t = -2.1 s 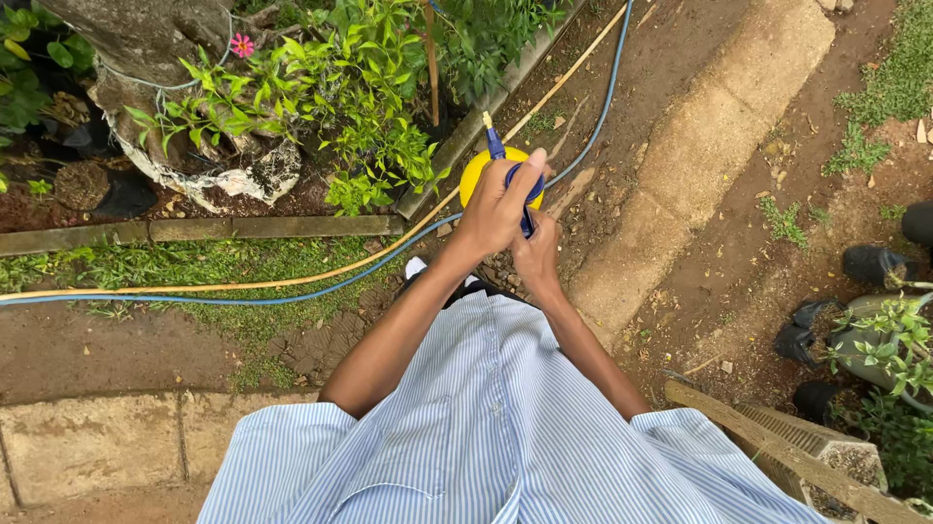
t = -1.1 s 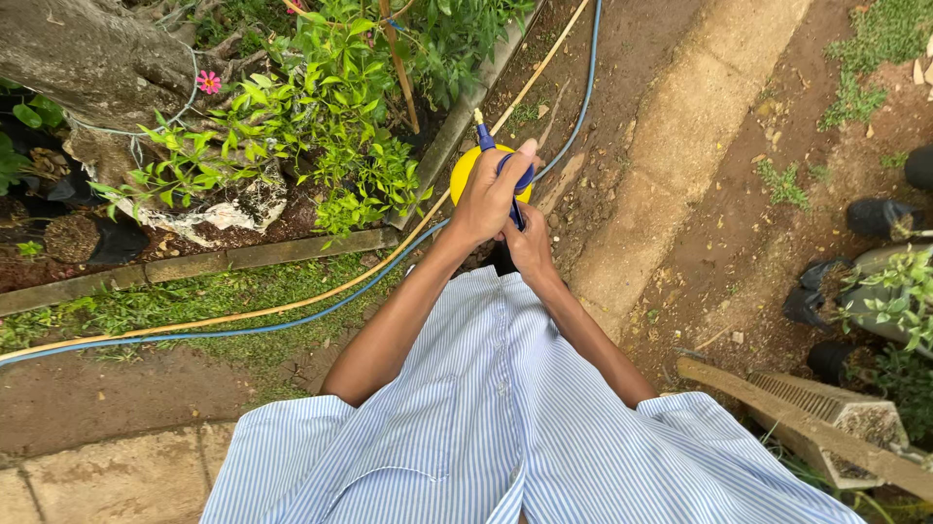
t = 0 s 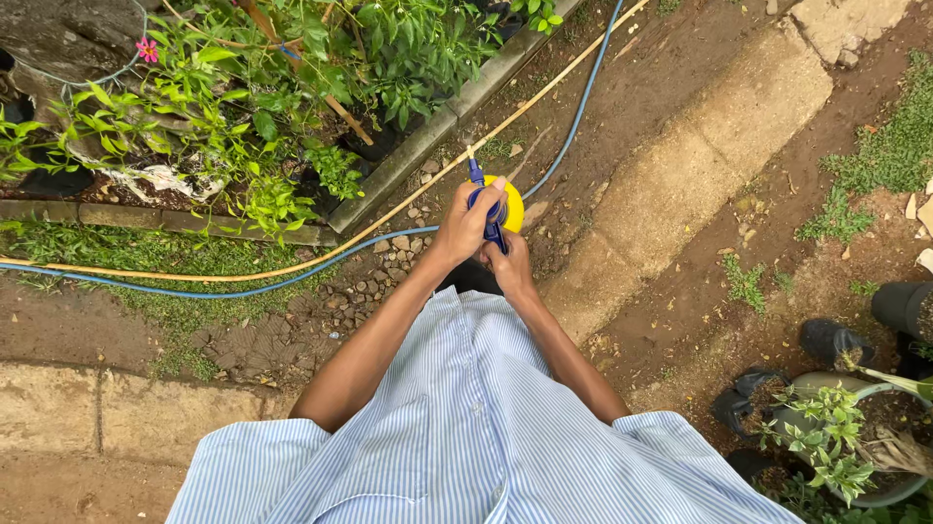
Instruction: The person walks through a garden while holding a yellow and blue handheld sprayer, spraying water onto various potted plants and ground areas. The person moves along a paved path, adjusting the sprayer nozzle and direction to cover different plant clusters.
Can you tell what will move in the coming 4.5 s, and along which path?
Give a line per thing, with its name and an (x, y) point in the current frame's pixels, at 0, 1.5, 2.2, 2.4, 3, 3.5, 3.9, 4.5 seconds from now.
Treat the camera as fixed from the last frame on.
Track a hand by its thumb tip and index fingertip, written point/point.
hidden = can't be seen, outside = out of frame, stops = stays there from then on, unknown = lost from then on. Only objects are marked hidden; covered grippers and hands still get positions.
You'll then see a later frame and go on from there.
yellow and blue handheld sprayer: (488, 208) (622, 269) (759, 155) (773, 138) (755, 100) outside outside outside
left hand: (500, 183)/(488, 216) (631, 220)/(634, 248) (797, 108)/(776, 152) (824, 94)/(797, 139) (803, 37)/(775, 85) outside outside outside
right hand: (485, 246)/(483, 251) (614, 284)/(616, 294) (727, 191)/(718, 195) (740, 178)/(732, 183) (734, 143)/(729, 153) (756, 30)/(743, 33) (756, 24)/(746, 36) outside

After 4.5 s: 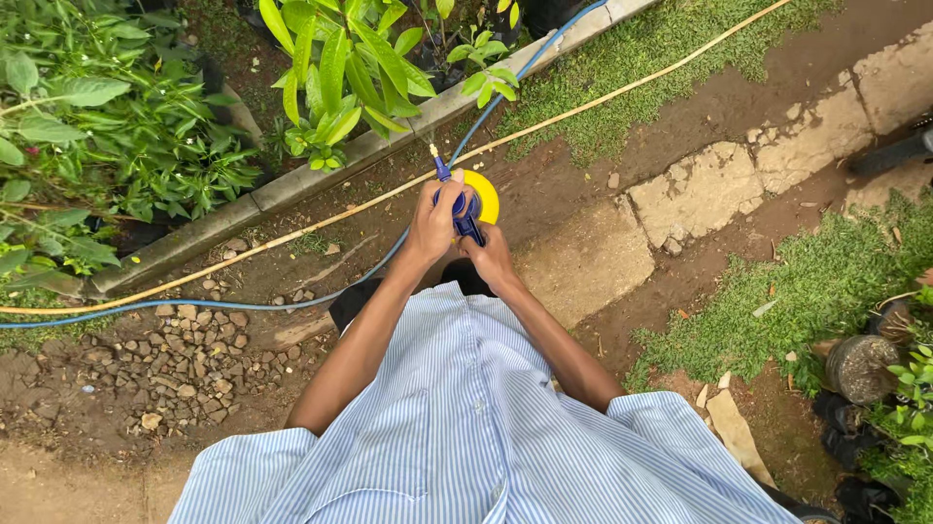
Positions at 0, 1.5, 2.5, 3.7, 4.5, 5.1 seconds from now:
yellow and blue handheld sprayer: (464, 202) (546, 49) outside outside outside outside
left hand: (460, 173)/(450, 216) outside/(589, 34) outside outside outside outside
right hand: (464, 240)/(461, 242) (544, 101)/(542, 113) outside outside outside (609, 13)/(617, 21)

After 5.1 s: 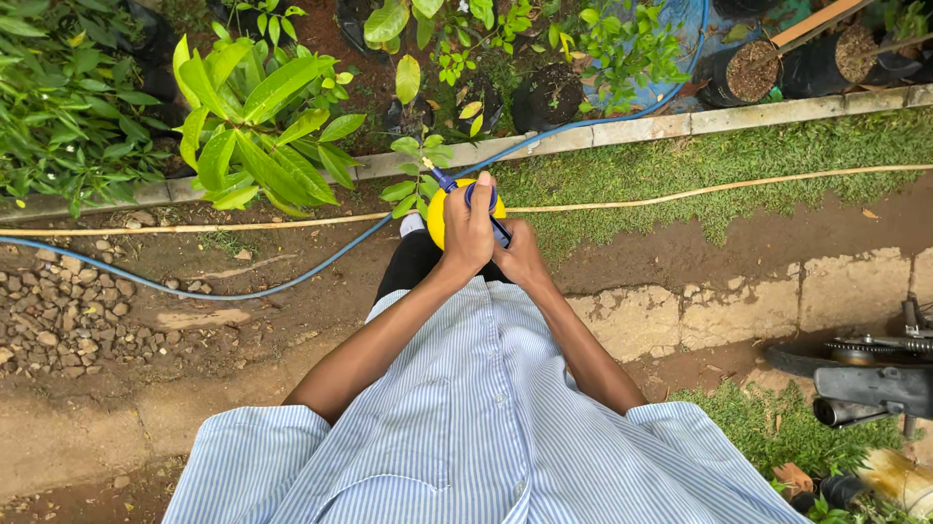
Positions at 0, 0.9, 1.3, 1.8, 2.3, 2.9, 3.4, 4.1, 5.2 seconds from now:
yellow and blue handheld sprayer: (465, 213) (546, 185) (605, 240) (619, 236) (495, 204) (545, 154) (538, 207) (450, 240) (378, 409)
left hand: (485, 179)/(493, 207) (596, 148)/(563, 173) (689, 224)/(651, 235) (692, 222)/(651, 237) (538, 144)/(530, 178) (607, 118)/(575, 150) (586, 161)/(559, 186) (492, 228)/(469, 252) (394, 406)/(384, 419)
right hand: (485, 239)/(494, 246) (532, 203)/(526, 218) (592, 243)/(577, 256) (601, 248)/(588, 258) (520, 215)/(515, 232) (535, 180)/(527, 201) (530, 216)/(522, 233) (463, 267)/(458, 274) (383, 419)/(383, 423)

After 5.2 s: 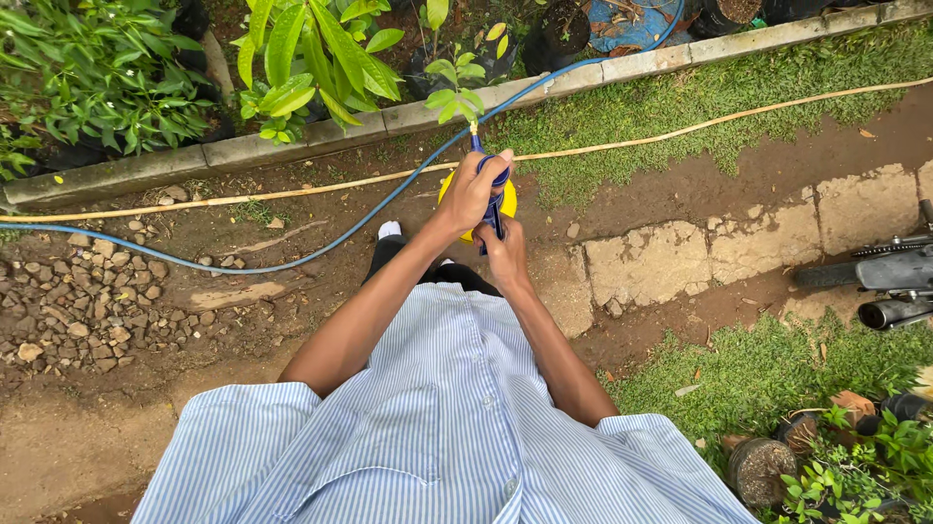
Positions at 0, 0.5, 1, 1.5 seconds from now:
yellow and blue handheld sprayer: (480, 196) (405, 243) (306, 239) (258, 250)
left hand: (508, 155)/(493, 188) (419, 189)/(408, 218) (327, 199)/(313, 224) (275, 226)/(263, 251)
right hand: (479, 226)/(477, 237) (402, 249)/(402, 262) (312, 260)/(312, 272) (268, 278)/(270, 288)

